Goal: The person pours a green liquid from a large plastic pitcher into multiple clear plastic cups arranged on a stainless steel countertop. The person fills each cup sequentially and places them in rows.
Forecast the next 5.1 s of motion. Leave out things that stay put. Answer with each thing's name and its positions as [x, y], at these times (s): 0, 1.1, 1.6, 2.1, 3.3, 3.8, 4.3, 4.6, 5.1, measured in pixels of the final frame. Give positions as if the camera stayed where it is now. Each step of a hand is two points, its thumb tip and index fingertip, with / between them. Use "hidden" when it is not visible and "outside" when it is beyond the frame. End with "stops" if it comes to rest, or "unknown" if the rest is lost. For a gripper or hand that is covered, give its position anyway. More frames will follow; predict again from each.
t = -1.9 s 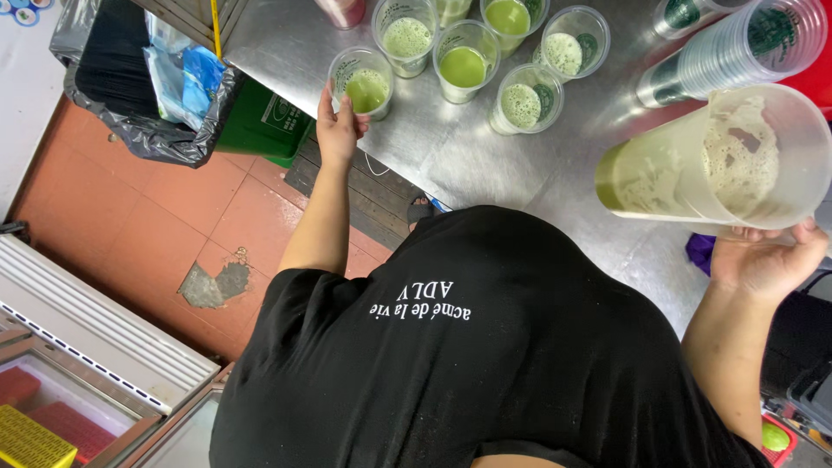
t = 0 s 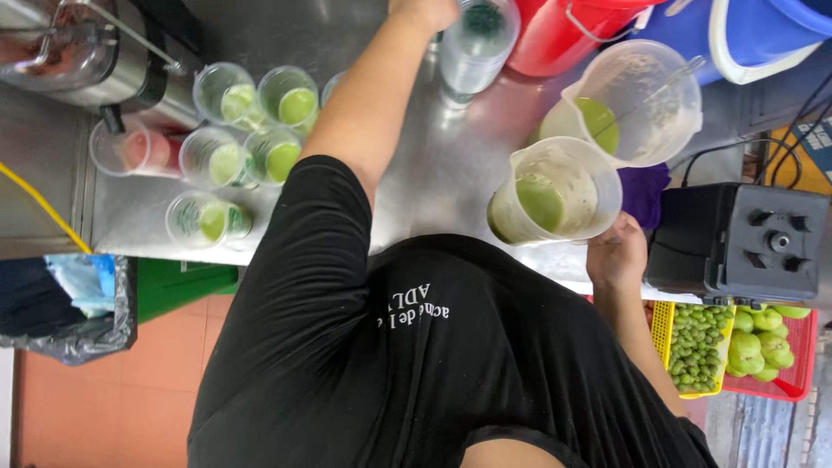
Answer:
small clear plastic pitcher: [555, 192] [588, 136] [589, 125] [589, 123] [588, 120] [588, 117] [536, 113] [491, 116] [457, 143]
clear plastic cup with green print: hidden [466, 133] [465, 141] [460, 142] [452, 144] [453, 144] [416, 149] [330, 198] [259, 208]
right hand: [622, 225]/[611, 239] [652, 130]/[661, 129] [613, 102]/[640, 98] [605, 102]/[634, 90] [604, 101]/[634, 88] [601, 95]/[634, 83] [614, 83]/[615, 95] [576, 105]/[573, 120] [532, 128]/[530, 143]

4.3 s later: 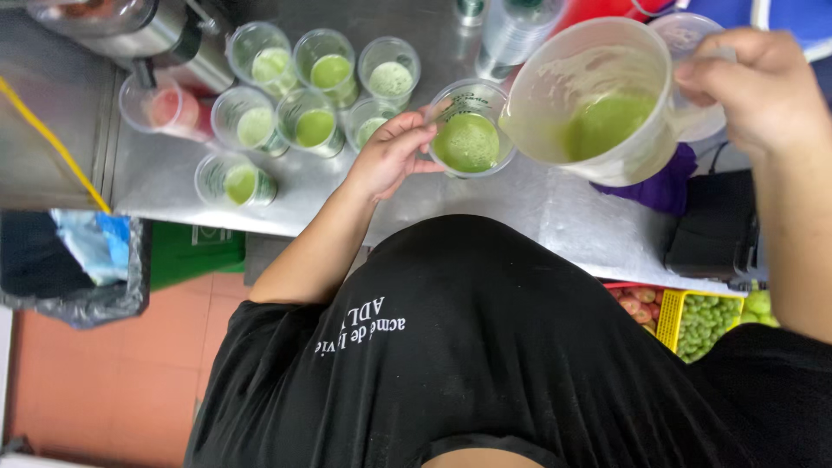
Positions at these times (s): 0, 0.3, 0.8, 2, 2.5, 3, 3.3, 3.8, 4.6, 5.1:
small clear plastic pitcher: [598, 104] [544, 104] [503, 130] [504, 124] [554, 165] [631, 222] [639, 219] [641, 201] [594, 177] [602, 181]
clear plastic cup with green print: [468, 130] [372, 173] [292, 178] [286, 160] stops
bunch of nested plastic cups: [524, 16] [524, 16] [524, 16] [524, 16] [522, 13] [520, 12] [520, 11] outside outside hidden
left hand: [427, 129]/[419, 144] [335, 187]/[332, 197] [281, 197]/[284, 201] [296, 195]/[302, 196] [444, 83]/[437, 79] unknown
right hand: [688, 78]/[687, 91] [636, 100]/[631, 115] [585, 121]/[581, 136] [583, 127]/[579, 140] [612, 198]/[608, 203] [677, 257]/[674, 261] [691, 255]/[685, 261] [699, 237]/[692, 246] [634, 210]/[628, 217] [648, 213]/[641, 223]

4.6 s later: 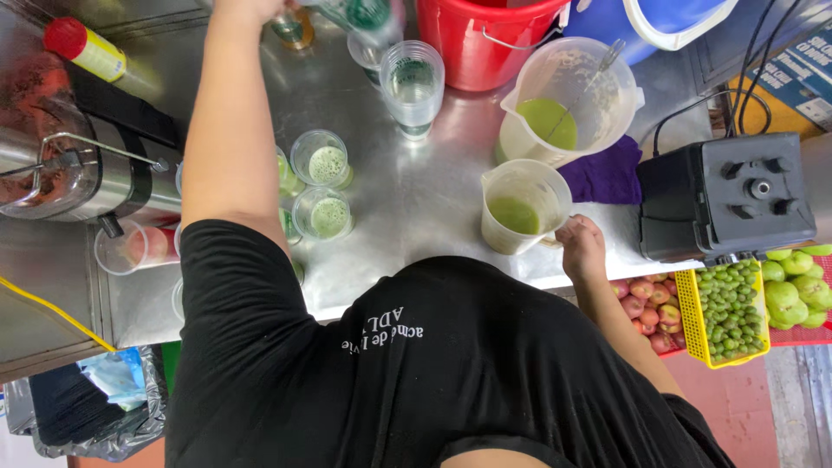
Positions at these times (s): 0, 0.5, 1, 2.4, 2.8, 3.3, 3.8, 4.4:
small clear plastic pitcher: [524, 205] [531, 208] [525, 205] [482, 147] [466, 164] [489, 143] [510, 126] [461, 142]
clear plastic cup with green print: [412, 78] [412, 78] [404, 81] [401, 198] [398, 206] [390, 206] [389, 201] [388, 198]
left hand: outside/[303, 7] [357, 33]/[334, 30] [384, 61]/[374, 58] [387, 163]/[375, 184] [384, 170]/[374, 193] [374, 170]/[376, 188] [367, 167]/[371, 184] [370, 162]/[382, 175]
right hand: [573, 224]/[570, 233] [585, 225]/[583, 236] [580, 219]/[577, 230] [483, 124]/[493, 83] [457, 151]/[471, 102] [495, 112]/[503, 87] [536, 90]/[533, 80] [455, 125]/[470, 88]

